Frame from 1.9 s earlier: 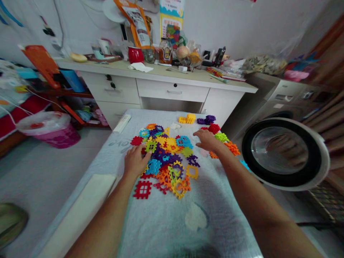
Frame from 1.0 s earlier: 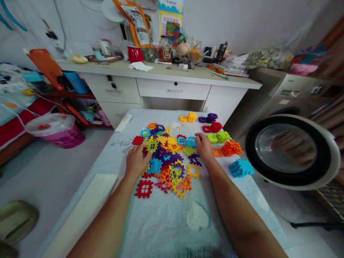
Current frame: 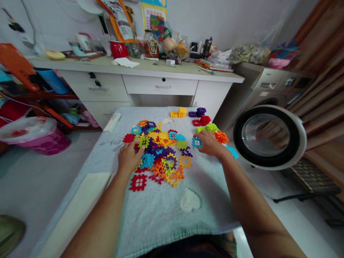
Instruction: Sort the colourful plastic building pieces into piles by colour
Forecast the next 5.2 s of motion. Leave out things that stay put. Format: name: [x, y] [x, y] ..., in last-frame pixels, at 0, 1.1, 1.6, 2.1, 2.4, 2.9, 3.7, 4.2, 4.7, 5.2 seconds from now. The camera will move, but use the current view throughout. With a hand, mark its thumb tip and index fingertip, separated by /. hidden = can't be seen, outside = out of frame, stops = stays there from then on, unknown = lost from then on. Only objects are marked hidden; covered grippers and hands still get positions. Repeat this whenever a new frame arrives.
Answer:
blue square window piece: [197, 143] [210, 155] [212, 156] [213, 157] stops
lime green solid piece: [182, 145] [182, 145] [182, 145] [182, 145] [182, 145] [182, 145] [192, 143] [186, 144] [197, 129] [199, 130]
right hand: [200, 148]/[193, 138] [205, 163]/[200, 157] [209, 166]/[203, 158] [206, 162]/[204, 161] [208, 161]/[207, 161] [187, 150]/[185, 143] [193, 145]/[187, 132] [185, 147]/[184, 141] [198, 134]/[193, 126] [202, 133]/[197, 127]

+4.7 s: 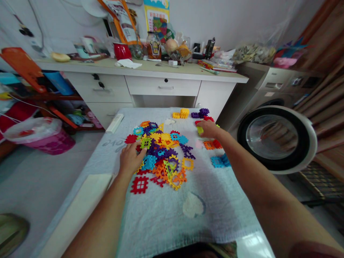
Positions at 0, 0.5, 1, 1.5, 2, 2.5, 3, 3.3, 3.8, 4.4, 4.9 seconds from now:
blue solid square piece: [183, 140] [183, 140] [182, 138] [183, 138] [183, 137] [200, 142] [214, 160] [213, 161] [218, 160] hidden hidden
blue square cutout piece: [175, 137] [175, 137] [175, 137] [175, 137] [175, 137] [175, 137] [175, 137] [175, 137] [175, 137] [176, 139] [183, 137]
right hand: [201, 135]/[196, 127] [205, 134]/[200, 128] [180, 142]/[184, 137] [183, 141]/[185, 135] [183, 141]/[184, 135] [201, 147]/[195, 139] [220, 161]/[211, 160] [217, 162]/[209, 158] [181, 143]/[178, 137] [176, 144]/[173, 136] [181, 143]/[179, 134]

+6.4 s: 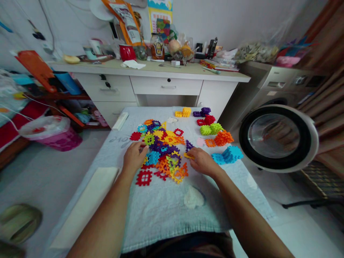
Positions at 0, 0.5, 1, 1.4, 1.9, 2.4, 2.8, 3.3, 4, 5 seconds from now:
yellow square frame piece: [189, 156] [192, 151] [192, 151] [187, 117] [178, 114] stops
purple square piece: hidden hidden hidden hidden hidden hidden hidden hidden [166, 149] [175, 142]
left hand: [147, 146]/[147, 146] [147, 146]/[146, 146] [148, 146]/[147, 145] [149, 145]/[148, 143] [147, 143]/[147, 143] [147, 144]/[148, 144] [147, 144]/[147, 143] [146, 143]/[148, 141] [145, 141]/[145, 139] [146, 142]/[146, 138]
right hand: [192, 160]/[186, 158] [190, 154]/[191, 145] [191, 155]/[190, 146] [187, 121]/[186, 114] [178, 117]/[177, 111] [179, 114]/[178, 111] [179, 115]/[179, 111] [179, 134]/[177, 133] [164, 157]/[161, 146] [178, 148]/[176, 144]

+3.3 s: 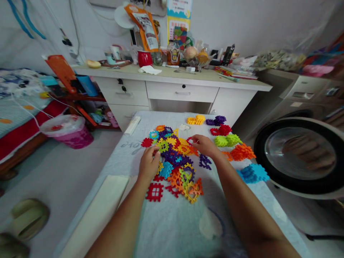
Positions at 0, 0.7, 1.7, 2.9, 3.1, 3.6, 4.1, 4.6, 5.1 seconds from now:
purple square piece: hidden [181, 162] [190, 154] [210, 118] stops
purple cutout piece: hidden hidden hidden [169, 129] [169, 129] [169, 129] [163, 134] [165, 138] [174, 143]
left hand: [159, 152]/[160, 150] [158, 150]/[158, 147] [159, 151]/[158, 147] [160, 151]/[159, 147] [160, 151]/[160, 147] [159, 150]/[158, 148] [155, 149]/[152, 146] [159, 152]/[155, 144] [160, 151]/[156, 145]
right hand: [194, 144]/[191, 142] [178, 170]/[174, 157] [192, 160]/[191, 156] [211, 122]/[208, 116] [211, 122]/[208, 116] [203, 112]/[200, 108] [158, 131]/[157, 126] [168, 140]/[163, 138] [177, 147]/[170, 142]

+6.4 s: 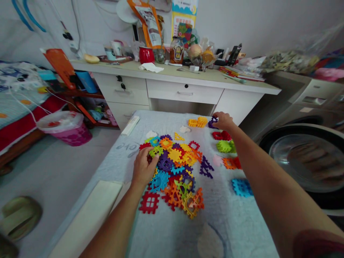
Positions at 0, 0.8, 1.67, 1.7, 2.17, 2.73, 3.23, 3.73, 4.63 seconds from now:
red square frame piece: [193, 145] [193, 145] [195, 146] [195, 146] [196, 143] [205, 135] [217, 135] stops
right hand: [213, 124]/[212, 117] [214, 124]/[211, 121] [198, 145]/[197, 143] [198, 144]/[197, 142] [198, 146]/[197, 142] [205, 139]/[202, 133] [220, 136]/[215, 132] unknown

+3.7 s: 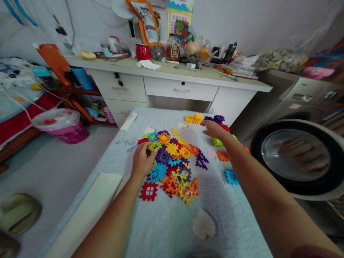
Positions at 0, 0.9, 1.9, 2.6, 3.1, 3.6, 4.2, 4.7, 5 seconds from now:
orange triangle piece: [194, 150] [189, 150] [195, 147] [248, 153] [252, 156] stops

